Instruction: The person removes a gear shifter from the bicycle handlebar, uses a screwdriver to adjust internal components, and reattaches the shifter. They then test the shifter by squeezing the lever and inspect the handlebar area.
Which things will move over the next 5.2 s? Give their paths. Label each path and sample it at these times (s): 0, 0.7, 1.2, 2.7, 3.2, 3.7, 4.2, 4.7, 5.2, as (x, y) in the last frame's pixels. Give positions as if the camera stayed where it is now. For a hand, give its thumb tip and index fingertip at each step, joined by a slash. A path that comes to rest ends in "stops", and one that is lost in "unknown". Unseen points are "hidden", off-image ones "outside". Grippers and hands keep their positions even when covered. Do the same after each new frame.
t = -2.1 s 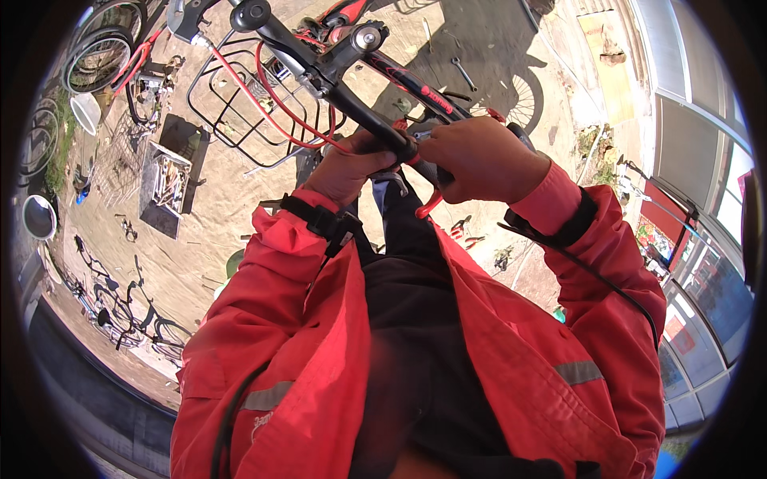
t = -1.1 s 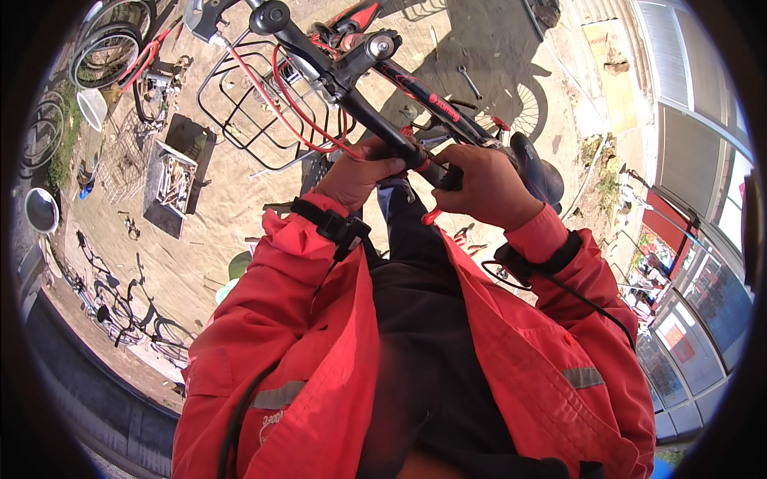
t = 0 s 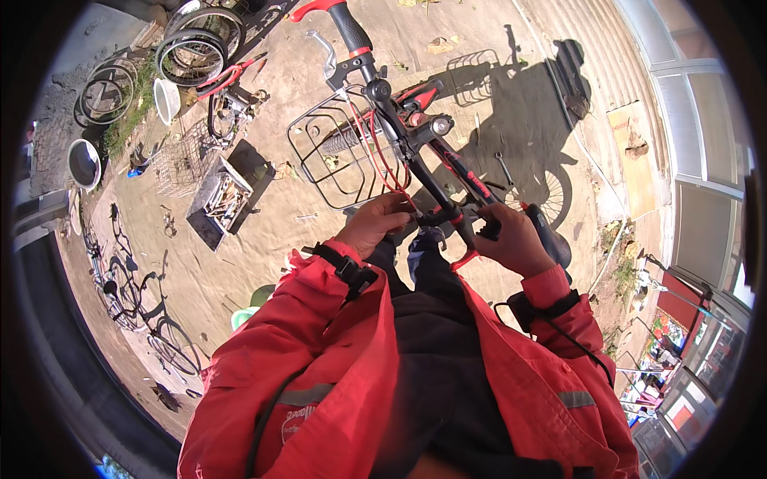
black folding hex key set: (490, 226) (510, 246) (509, 250) (494, 241) (494, 246) (497, 247) (496, 253) (486, 252) (393, 245)
left hand: (407, 216)/(414, 199) (370, 69)/(298, 54) (368, 63)/(315, 64) (367, 64)/(316, 57) (363, 66)/(310, 57) (379, 71)/(313, 55) (341, 61)/(296, 57) (321, 175)/(305, 168) (412, 273)/(396, 226)
right hand: (478, 241)/(482, 215) (495, 258)/(504, 233) (497, 258)/(504, 238) (483, 252)/(489, 230) (485, 254)/(491, 234) (487, 257)/(492, 235) (486, 264)/(488, 238) (475, 265)/(480, 241) (381, 233)/(397, 199)

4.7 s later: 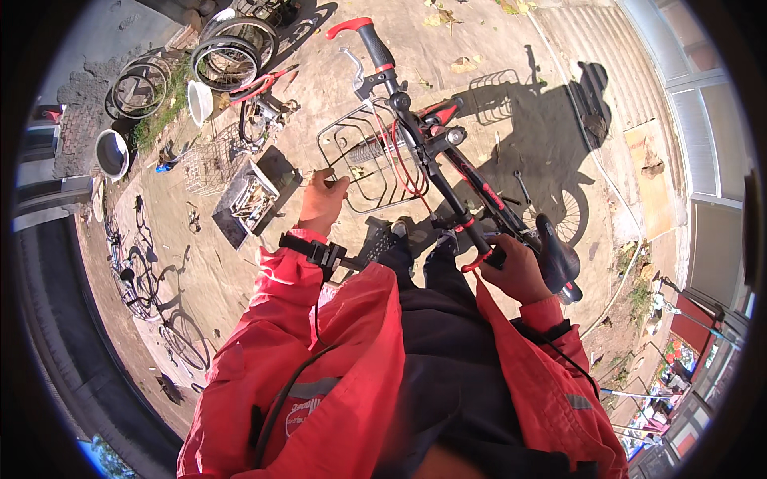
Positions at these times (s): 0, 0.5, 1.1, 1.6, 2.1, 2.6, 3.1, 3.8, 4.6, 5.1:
black folding hex key set: (495, 256) (408, 242) (361, 249) (365, 245) (364, 242) (367, 241) stops
black bicycle bell: (399, 102) (399, 102) (401, 102) (409, 95) (405, 96) (407, 91) (397, 94) (404, 91) (394, 88) (386, 89)
left hand: (346, 178)/(332, 172) (423, 268)/(411, 225) (379, 256)/(369, 244) (382, 254)/(373, 242) (379, 251)/(372, 238) (382, 251)/(375, 238) (385, 251)/(377, 239) stops
right hand: (484, 267)/(490, 245) (397, 230)/(414, 201) (410, 109)/(424, 91) (423, 93)/(418, 94) (422, 100)/(415, 98) (417, 98)/(418, 98) (407, 101)/(409, 98) (413, 94)/(414, 93) (403, 89)/(405, 90) (397, 96)/(398, 89)

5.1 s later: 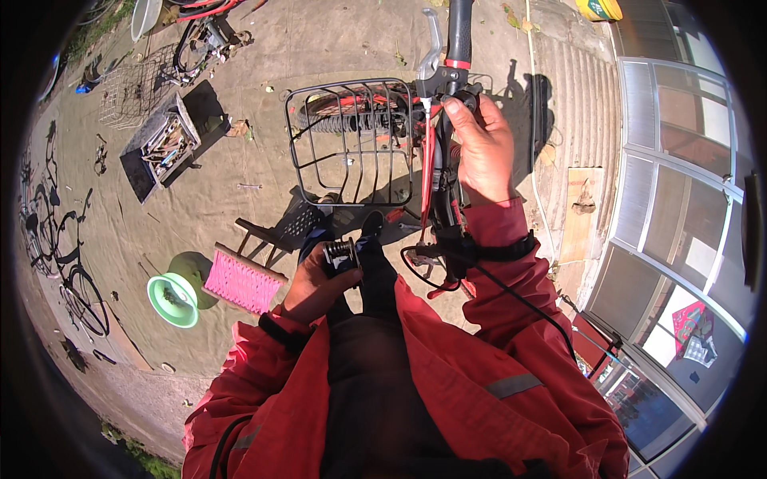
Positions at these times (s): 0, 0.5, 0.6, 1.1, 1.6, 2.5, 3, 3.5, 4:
black folding hex key set: (340, 256) (339, 256) (339, 256) (341, 256) (339, 255) (337, 255) (338, 257) (362, 284) (449, 361)
left hand: (358, 274)/(350, 251) (359, 275)/(350, 257) (359, 275)/(350, 256) (359, 274)/(349, 255) (358, 273)/(349, 254) (357, 273)/(347, 254) (358, 278)/(349, 257) (381, 308)/(373, 280) (451, 378)/(450, 347)
right hand: (452, 103)/(451, 92) (474, 94)/(451, 91) (470, 94)/(451, 95) (462, 96)/(448, 93) (484, 89)/(453, 92) (472, 94)/(448, 92) (524, 131)/(495, 120) (525, 268)/(495, 241) (470, 362)/(461, 341)

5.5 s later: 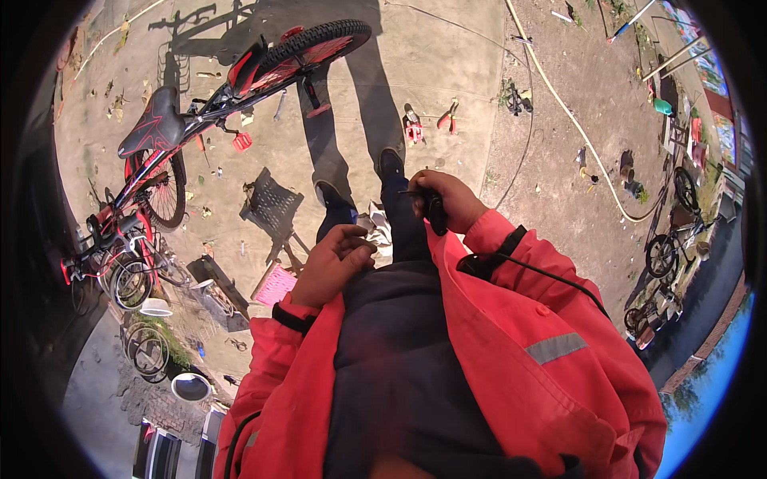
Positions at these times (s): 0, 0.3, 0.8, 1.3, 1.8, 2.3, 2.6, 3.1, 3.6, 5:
black folding hex key set: (435, 211) (469, 196) (447, 141) (449, 120) (452, 97) (432, 196) (315, 283) (182, 316) (91, 259) hidden
screwdriver with red and white handle: (410, 116) (410, 116) (410, 116) (410, 123) (432, 103) (344, 199) (245, 308) (179, 337) (143, 315) (104, 254)
left hand: (365, 251)/(363, 233) (360, 236)/(358, 229) (348, 235)/(339, 227) (341, 228)/(331, 219) (354, 232)/(344, 225) (319, 242)/(321, 222) (232, 331)/(238, 309) (182, 347)/(182, 328) (149, 320)/(153, 317) (104, 250)/(108, 247)
right hand: (417, 181)/(406, 190) (463, 172)/(452, 171) (446, 145)/(445, 135) (409, 122)/(420, 117) (441, 98)/(452, 101) (388, 165)/(385, 177) (272, 279)/(284, 273) (169, 319)/(183, 312) (78, 260)/(85, 246) (77, 255)/(97, 223)

